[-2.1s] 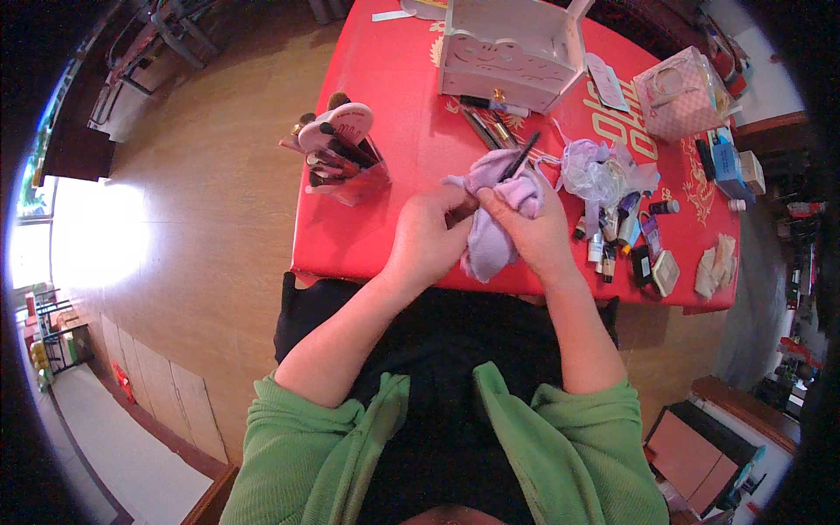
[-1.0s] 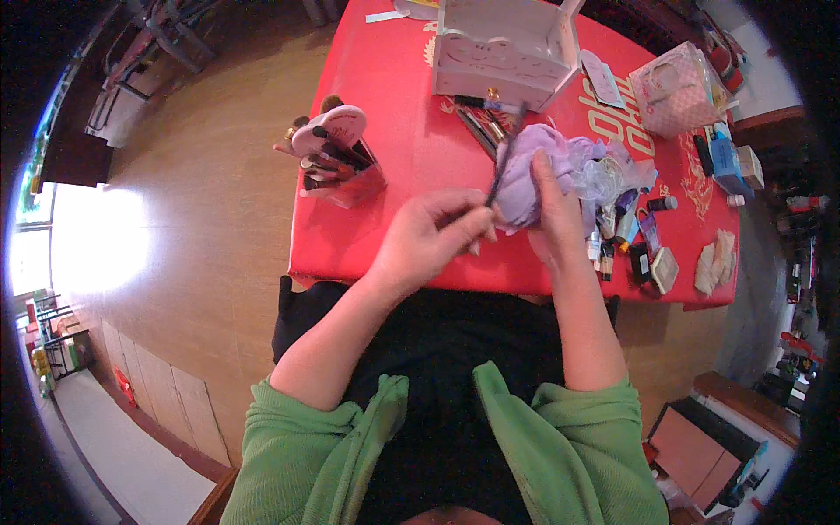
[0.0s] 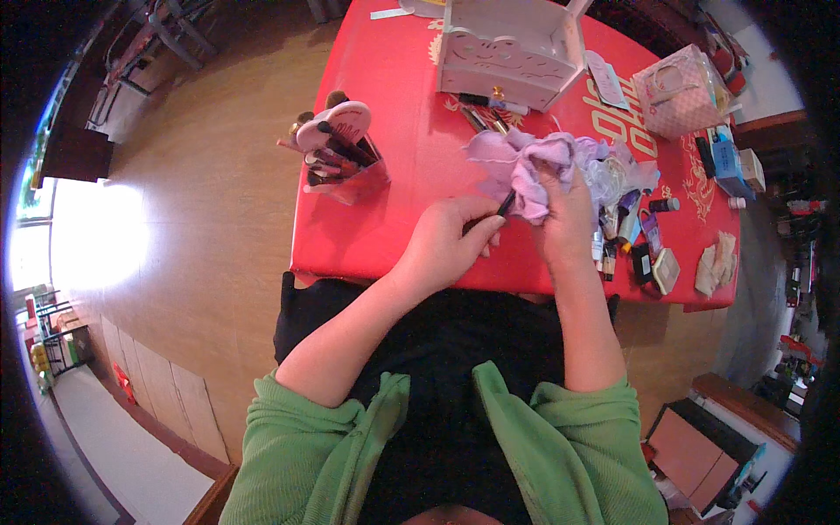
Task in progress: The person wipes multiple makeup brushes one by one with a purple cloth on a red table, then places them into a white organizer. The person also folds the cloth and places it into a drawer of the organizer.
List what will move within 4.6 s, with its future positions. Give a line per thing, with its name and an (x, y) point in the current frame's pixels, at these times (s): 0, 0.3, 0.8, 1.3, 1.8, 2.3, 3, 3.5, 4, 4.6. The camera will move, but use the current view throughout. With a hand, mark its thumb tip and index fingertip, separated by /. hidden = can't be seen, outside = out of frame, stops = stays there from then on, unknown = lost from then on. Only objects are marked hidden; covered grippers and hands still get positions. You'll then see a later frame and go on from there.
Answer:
purple cloth: (529, 168) (498, 181) (518, 171) (496, 187) (525, 171) (492, 216) (469, 235) (468, 237) (487, 213) (479, 219)
slim black makeup pencil: (509, 198) (502, 175) (508, 192) (502, 168) (512, 203) (476, 173) (324, 136) (348, 148) stops
olive-brown makeup pencil: (474, 122) (474, 122) (474, 122) (474, 122) (474, 122) (474, 122) (474, 122) (474, 122) (474, 122) (458, 154)
left hand: (497, 224)/(496, 227) (482, 221)/(484, 213) (488, 224)/(492, 229) (476, 214)/(477, 212) (502, 232)/(504, 240) (476, 182)/(475, 176) (285, 125)/(283, 112) (331, 141)/(329, 126) (455, 183)/(465, 174) (461, 175)/(465, 170)
right hand: (536, 161)/(532, 149) (496, 183)/(508, 151) (515, 169)/(523, 150) (487, 190)/(502, 159) (524, 171)/(523, 147) (488, 227)/(491, 190) (467, 255)/(469, 219) (468, 256)/(470, 221) (496, 222)/(501, 181) (480, 231)/(472, 187)

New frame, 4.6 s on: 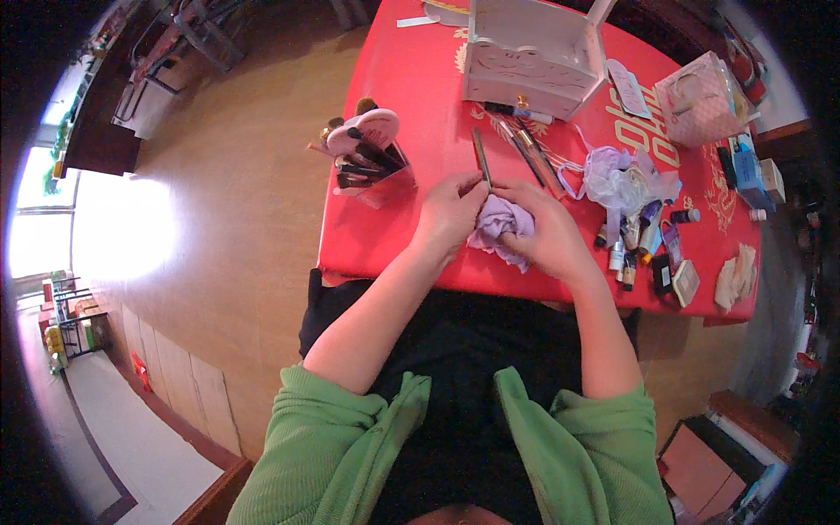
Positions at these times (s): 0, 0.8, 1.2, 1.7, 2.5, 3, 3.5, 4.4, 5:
purple cloth: (503, 226) (536, 193) (540, 188) (568, 175) (565, 174) (530, 194) (517, 198) (512, 202) (530, 194)
olive-brown makeup pencil: (482, 161) (527, 186) (526, 196) (537, 207) (532, 209) (531, 185) (532, 173) (531, 178) (540, 184)
left hand: (486, 183)/(490, 177) (506, 213)/(509, 208) (506, 217)/(506, 204) (520, 232)/(517, 226) (518, 230)/(511, 226) (514, 223)/(518, 233) (493, 225)/(490, 215) (485, 223)/(484, 210) (506, 236)/(509, 238)
right hand: (503, 237)/(497, 194) (527, 188)/(533, 173) (531, 184)/(537, 170) (569, 168)/(567, 160) (565, 166)/(563, 158) (526, 194)/(527, 177) (507, 198)/(515, 178) (496, 210)/(509, 186) (526, 189)/(528, 175)

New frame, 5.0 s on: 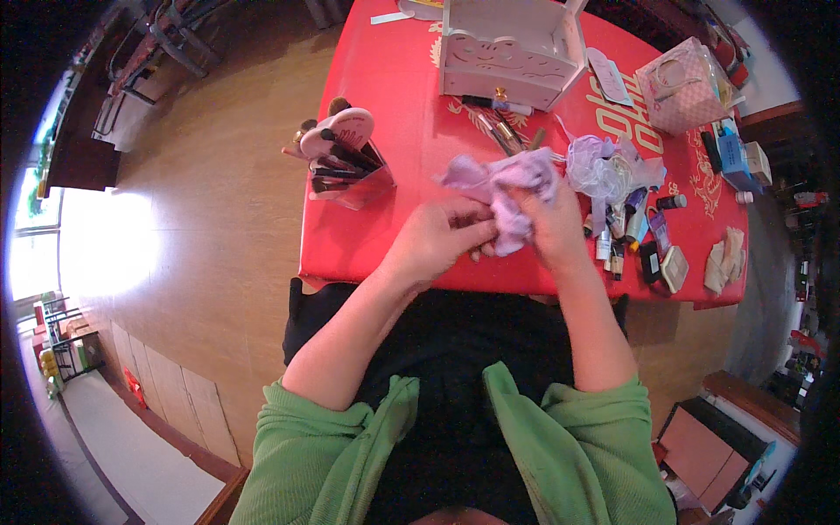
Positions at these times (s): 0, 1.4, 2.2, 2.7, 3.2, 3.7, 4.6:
purple cloth: (512, 188) (517, 187) (495, 224) (495, 234) (483, 246) (475, 245) (495, 218)
olive-brown makeup pencil: (521, 177) (511, 200) (469, 183) (472, 180) (436, 195) (347, 155) (347, 169)
dark makeup pencil with shiny cap: (499, 135) (499, 135) (499, 135) (499, 135) (499, 135) (499, 135) (501, 155)
left hand: (489, 232)/(492, 233) (492, 242)/(491, 237) (481, 187)/(482, 187) (478, 183)/(483, 192) (416, 177)/(411, 160) (331, 155)/(328, 139) (473, 199)/(479, 190)
right hand: (508, 183)/(509, 168) (519, 176)/(516, 163) (495, 240)/(495, 201) (489, 239)/(486, 213) (490, 256)/(482, 231) (482, 263)/(474, 232) (508, 224)/(512, 190)

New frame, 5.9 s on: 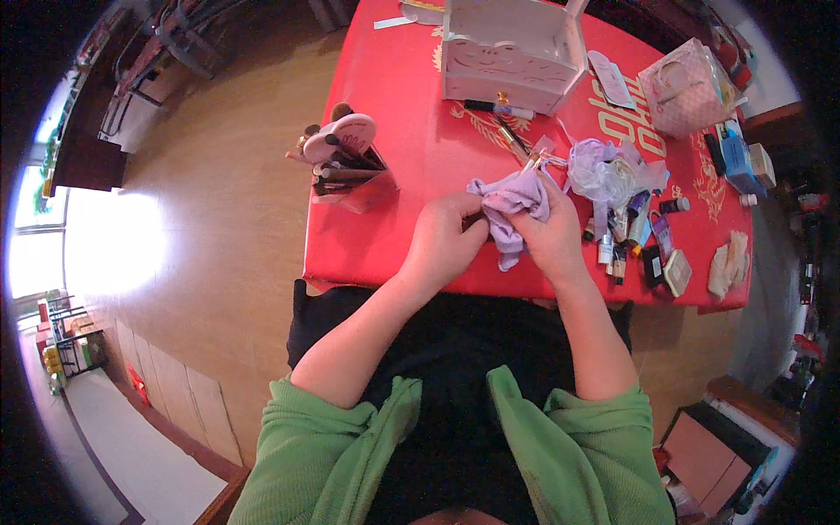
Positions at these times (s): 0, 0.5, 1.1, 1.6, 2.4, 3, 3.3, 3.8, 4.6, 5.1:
purple cloth: (512, 206) (504, 202) (575, 159) (511, 202) (499, 194) (503, 194) (515, 186) (559, 159) (511, 194) (491, 232)
dark makeup pencil with shiny cap: (513, 185) (503, 198) (501, 185) (499, 207) (496, 180) (513, 173) (520, 174) (497, 170) (514, 182) (474, 191)
left hand: (488, 223)/(493, 212) (479, 224)/(477, 214) (496, 221)/(501, 224) (490, 233)/(498, 233) (480, 222)/(486, 210) (479, 232)/(482, 223) (484, 231)/(485, 225) (489, 224)/(493, 230) (479, 218)/(480, 216) (482, 197)/(479, 194)
right hand: (499, 202)/(506, 185) (493, 198)/(503, 173) (592, 148)/(577, 137) (493, 207)/(508, 171) (482, 213)/(493, 177) (487, 200)/(498, 172) (498, 191)/(507, 169) (571, 151)/(565, 148) (501, 205)/(511, 171) (493, 252)/(488, 212)

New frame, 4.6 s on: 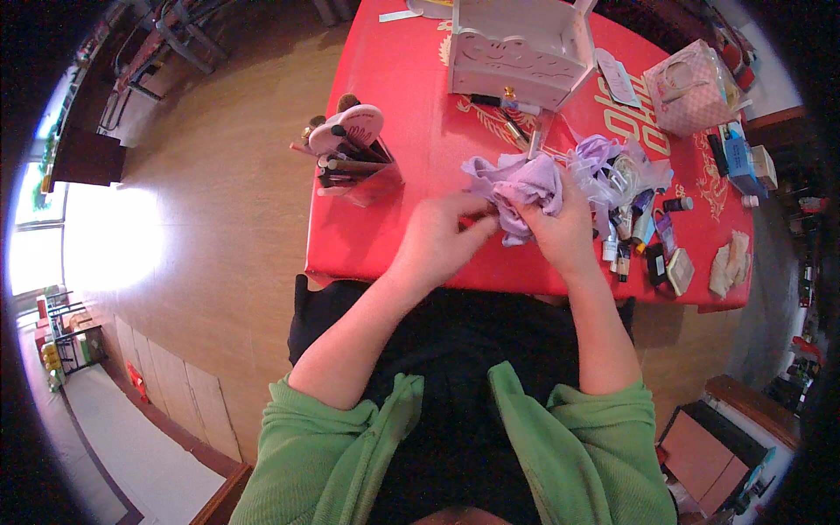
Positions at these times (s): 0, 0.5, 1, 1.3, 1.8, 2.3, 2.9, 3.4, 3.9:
purple cloth: (518, 189) (497, 227) (481, 239) (479, 238) (474, 242) (500, 207) (505, 206) (499, 210) (554, 174)
dark makeup pencil with shiny cap: (521, 177) (481, 186) (351, 126) (324, 128) (350, 145) (352, 149) stops
peach makeup tube with gold cap: (518, 138) (518, 138) (518, 138) (518, 138) (518, 138) (518, 138) (533, 150) (506, 158) (463, 156)
left hand: (486, 213)/(486, 211) (490, 192)/(486, 188) (320, 112)/(314, 106) (297, 115)/(287, 111) (349, 135)/(338, 129) (446, 183)/(458, 164) (476, 187)/(479, 184) (474, 186)/(481, 184) (479, 166)/(487, 168)
right hand: (508, 200)/(518, 167) (499, 247)/(494, 207) (487, 258)/(483, 220) (483, 263)/(484, 227) (482, 266)/(482, 229) (502, 218)/(518, 178) (516, 213)/(534, 171) (509, 218)/(520, 180) (558, 176)/(553, 163)

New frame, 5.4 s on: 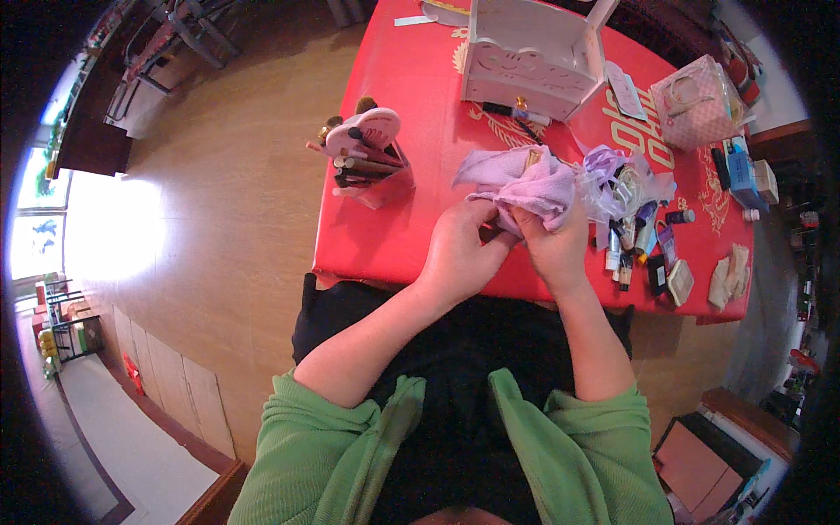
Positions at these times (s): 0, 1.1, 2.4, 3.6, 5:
purple cloth: (525, 185) (569, 177) (519, 190) (538, 186) (519, 223)
peach makeup tube with gold cap: (514, 188) (521, 187) (529, 179) (534, 187) (476, 195)
left hand: (511, 235)/(512, 221) (512, 220)/(515, 208) (494, 230)/(492, 202) (516, 242)/(509, 227) (489, 198)/(490, 184)
right hand: (507, 201)/(525, 181) (575, 164)/(566, 155) (500, 209)/(516, 183) (518, 199)/(541, 171) (502, 233)/(509, 203)

